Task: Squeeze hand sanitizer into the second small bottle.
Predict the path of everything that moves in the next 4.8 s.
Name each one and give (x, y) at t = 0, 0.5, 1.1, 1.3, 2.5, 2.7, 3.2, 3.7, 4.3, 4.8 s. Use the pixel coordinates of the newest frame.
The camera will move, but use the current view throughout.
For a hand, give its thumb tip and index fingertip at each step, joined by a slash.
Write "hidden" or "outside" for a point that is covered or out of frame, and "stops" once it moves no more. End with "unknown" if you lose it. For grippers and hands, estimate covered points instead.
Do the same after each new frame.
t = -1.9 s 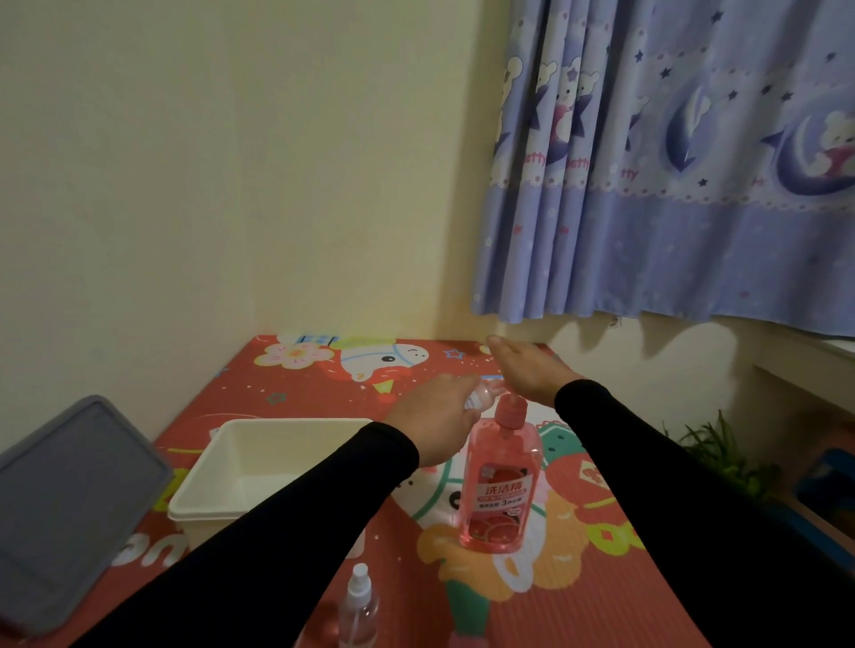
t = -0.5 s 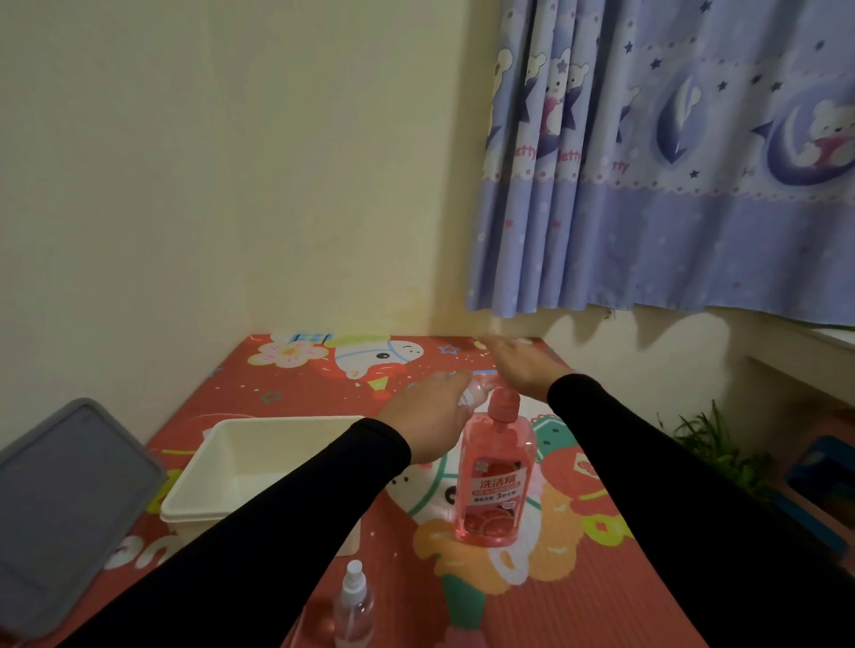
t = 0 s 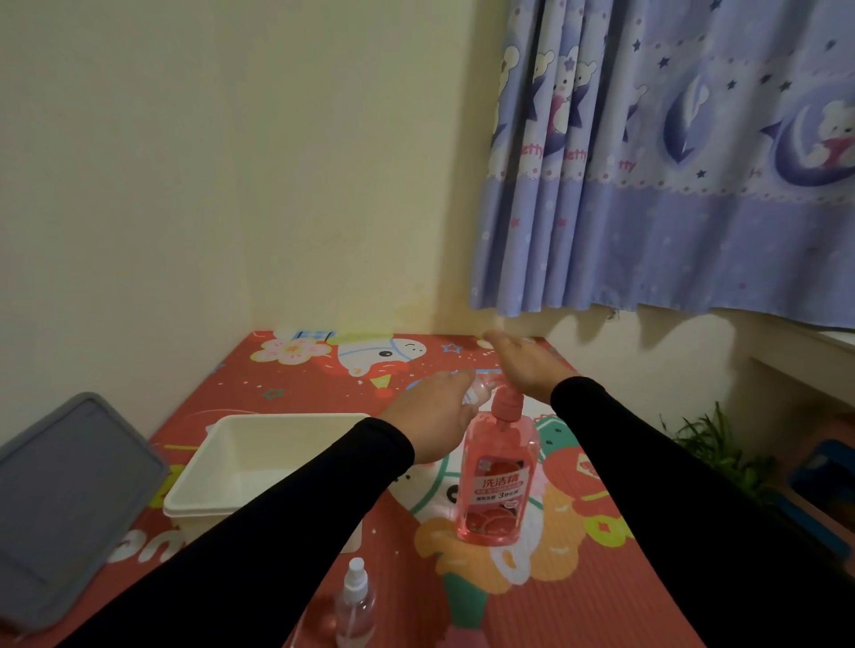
left hand: (475, 399)/(473, 365) (475, 399)/(475, 380) (475, 400)/(474, 372) (473, 405)/(474, 377) stops
right hand: (494, 330)/(486, 344) (495, 333)/(486, 344) (489, 341)/(479, 352) (487, 351)/(480, 357) (490, 332)/(483, 342) (495, 359)/(488, 356) (492, 360)/(488, 360) (495, 368)/(489, 361) (492, 358)/(485, 364) (499, 362)/(488, 364)

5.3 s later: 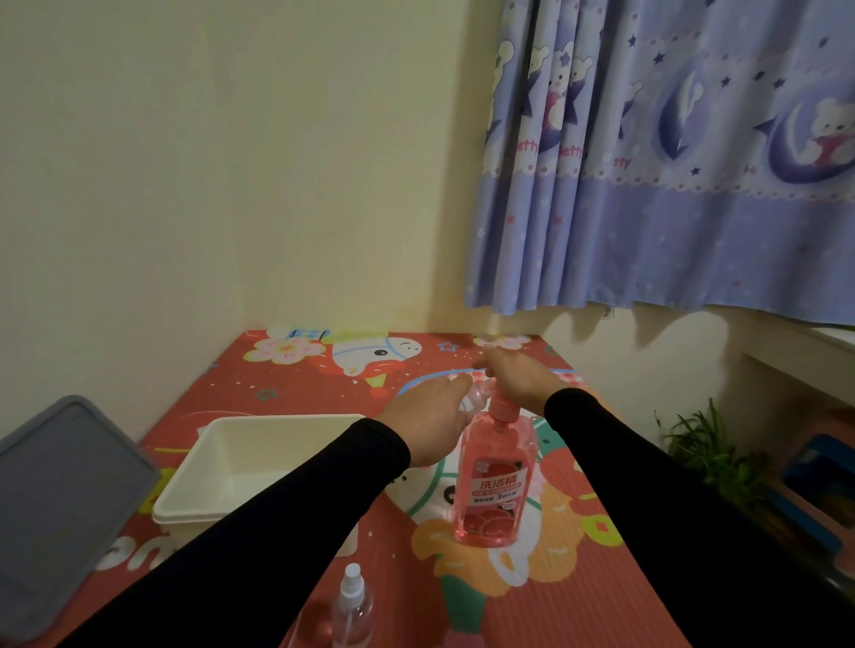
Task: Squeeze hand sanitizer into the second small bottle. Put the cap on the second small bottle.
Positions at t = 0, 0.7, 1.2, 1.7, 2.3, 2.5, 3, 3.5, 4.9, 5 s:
small clear plastic bottle: (469, 402) (469, 399) (469, 401) (468, 401) (467, 395) (468, 393) (468, 392) (468, 392) (335, 463) (311, 475)
left hand: (473, 405)/(471, 381) (472, 400)/(472, 381) (472, 403)/(472, 381) (470, 403)/(473, 384) (472, 400)/(471, 385) (473, 396)/(473, 377) (471, 395)/(471, 378) (475, 393)/(474, 370) (354, 454)/(348, 432) (327, 470)/(319, 450)
right hand: (494, 361)/(484, 367) (487, 349)/(479, 362) (485, 354)/(477, 366) (491, 349)/(481, 359) (484, 334)/(472, 361) (483, 328)/(467, 362) (483, 325)/(467, 361) (485, 323)/(470, 358) (416, 429)/(413, 398) (388, 475)/(386, 439)

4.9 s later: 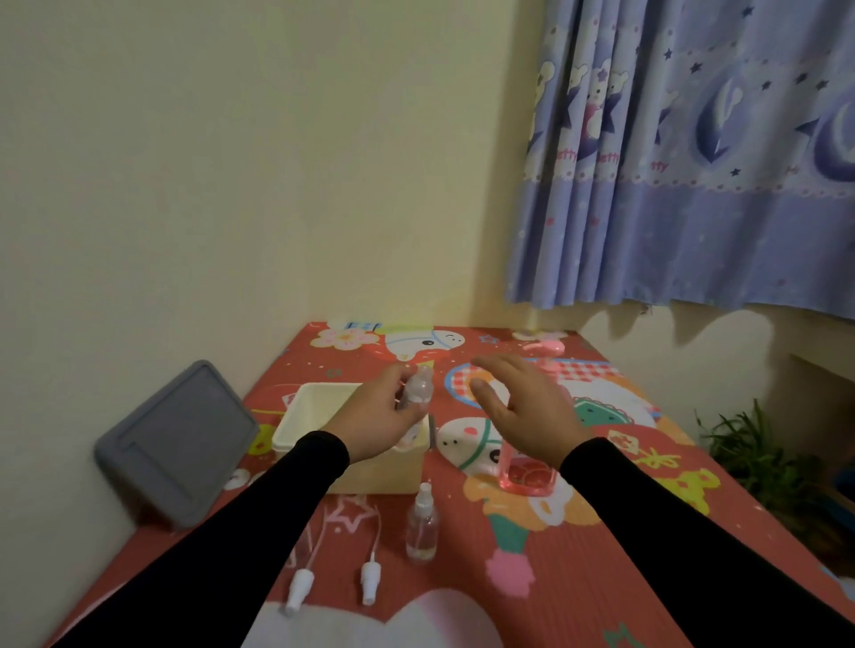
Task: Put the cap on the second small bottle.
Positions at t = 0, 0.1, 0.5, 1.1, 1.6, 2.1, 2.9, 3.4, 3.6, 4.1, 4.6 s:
small clear plastic bottle: (414, 404) (397, 411) (357, 434) (348, 445) (356, 453) (363, 456) (384, 469) (389, 466) (389, 468) (397, 461) (393, 446)
white spray cap with tube: (370, 579) (370, 579) (370, 579) (356, 505) (457, 365) (448, 373) (413, 411) (416, 402) (418, 404) (423, 398) (423, 397)
left hand: (429, 397)/(423, 382) (409, 408)/(403, 394) (367, 430)/(360, 415) (360, 443)/(354, 426) (371, 452)/(365, 433) (377, 459)/(373, 437) (403, 454)/(410, 431) (405, 451)/(415, 436) (411, 454)/(416, 434) (418, 440)/(411, 428) (420, 446)/(415, 438)
right hand: (476, 380)/(472, 360) (456, 410)/(452, 388) (380, 560)/(350, 540) (361, 511)/(347, 489) (445, 366)/(436, 367) (438, 374)/(427, 382) (411, 415)/(395, 412) (412, 405)/(402, 396) (409, 407)/(406, 405) (421, 398)/(407, 400) (402, 396)/(420, 404)

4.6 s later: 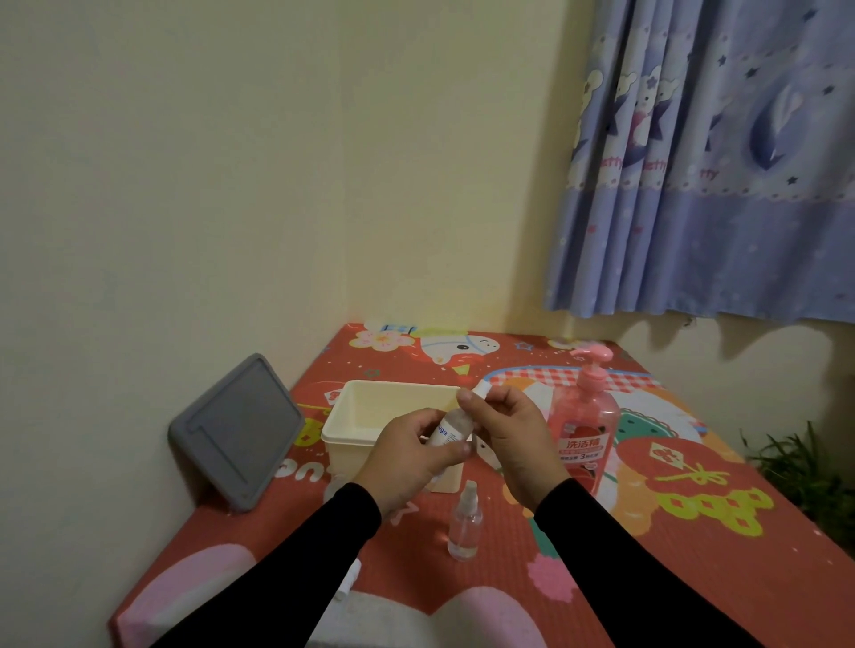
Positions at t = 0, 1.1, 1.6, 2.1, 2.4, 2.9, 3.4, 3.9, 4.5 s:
small clear plastic bottle: (446, 440) (438, 439) (440, 441) (444, 438) (436, 436) (435, 437) (437, 438) (444, 449) (437, 458)
white spray cap with tube: (478, 393) (468, 393) (467, 395) (477, 397) (470, 395) (472, 398) (469, 391) (471, 390) (453, 404)
left hand: (473, 441)/(467, 433) (463, 437)/(460, 434) (468, 434)/(466, 430) (472, 438)/(465, 437) (465, 436)/(456, 437) (462, 441)/(451, 443) (462, 432)/(447, 442) (468, 432)/(466, 447) (460, 446)/(456, 437)
right hand: (459, 391)/(472, 400) (453, 395)/(458, 404) (468, 395)/(449, 394) (458, 389)/(448, 384) (454, 398)/(450, 402) (452, 393)/(460, 409) (456, 392)/(449, 397) (463, 392)/(448, 395) (447, 410)/(436, 405)

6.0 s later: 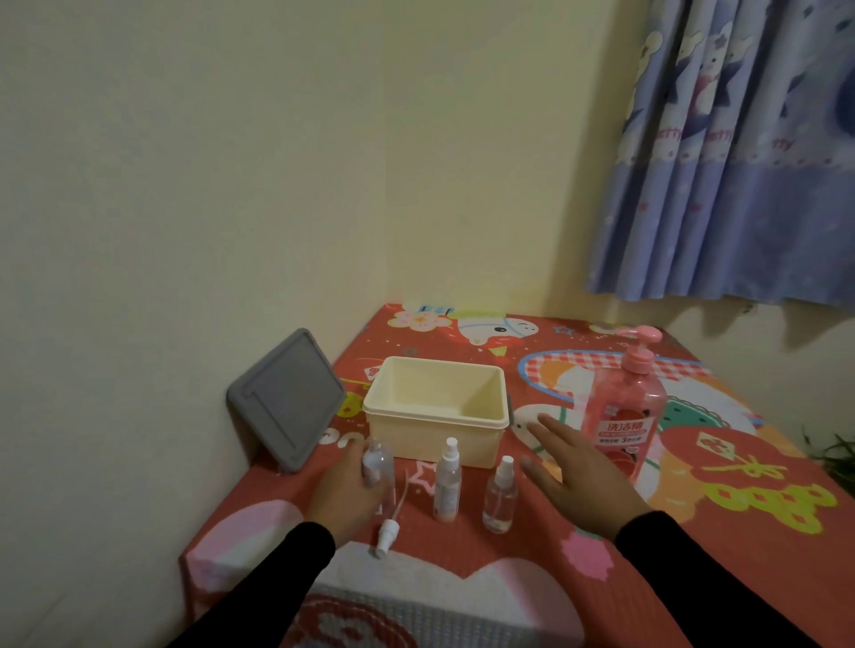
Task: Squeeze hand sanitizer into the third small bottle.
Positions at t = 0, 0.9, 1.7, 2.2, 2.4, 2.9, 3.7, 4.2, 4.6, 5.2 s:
small clear plastic bottle: (378, 474) (558, 344) (607, 336) (606, 339) (605, 343) (606, 343) (611, 332) stops
left hand: (383, 480)/(386, 460) (562, 364)/(556, 337) (609, 354)/(610, 322) (610, 353)/(608, 320) (609, 358)/(606, 326) (609, 358)/(611, 326) (610, 347)/(616, 315) (610, 347)/(619, 313) (611, 354)/(616, 322) (609, 350)/(615, 319)
right hand: (521, 454)/(525, 412) (633, 296)/(633, 294) (640, 311)/(629, 316) (629, 328)/(623, 329) (620, 324)/(613, 335) (621, 321)/(610, 337) (618, 304)/(608, 323) (615, 297)/(604, 328) (615, 312)/(607, 336) (617, 301)/(607, 322)

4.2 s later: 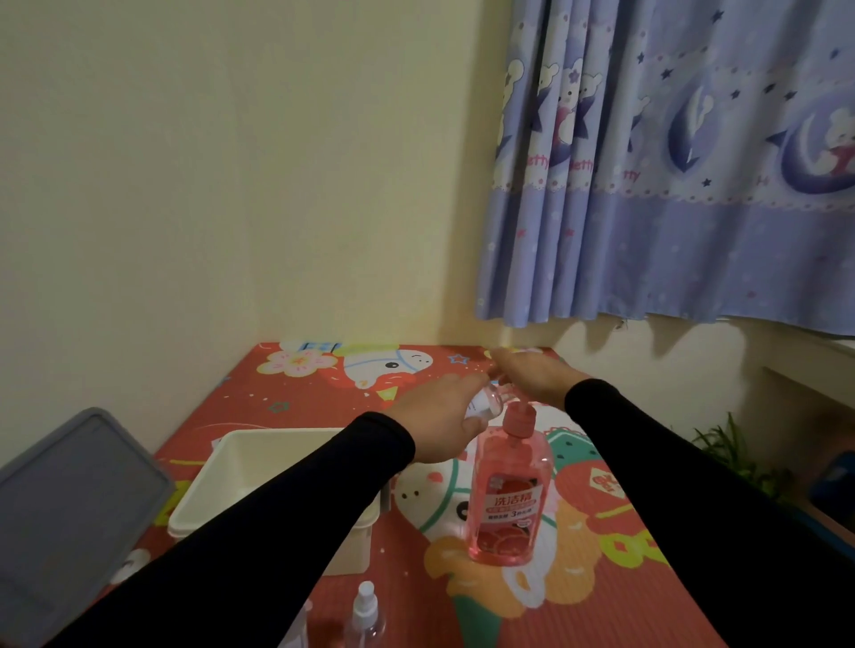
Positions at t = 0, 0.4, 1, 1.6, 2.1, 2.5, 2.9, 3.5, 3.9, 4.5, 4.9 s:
left hand: (487, 412)/(495, 366) (489, 420)/(492, 376) (486, 415)/(491, 373) (487, 414)/(492, 373) (488, 414)/(493, 370) (490, 423)/(493, 382) (492, 423)/(492, 380) (492, 420)/(489, 385) (489, 419)/(498, 371) (492, 420)/(493, 383) (490, 413)/(500, 369)
right hand: (490, 345)/(483, 380) (493, 363)/(488, 387) (494, 350)/(486, 372) (491, 348)/(485, 373) (488, 347)/(483, 378) (487, 361)/(484, 386) (486, 358)/(483, 394) (488, 356)/(485, 395) (491, 351)/(483, 389) (493, 367)/(485, 383) (495, 350)/(485, 374)

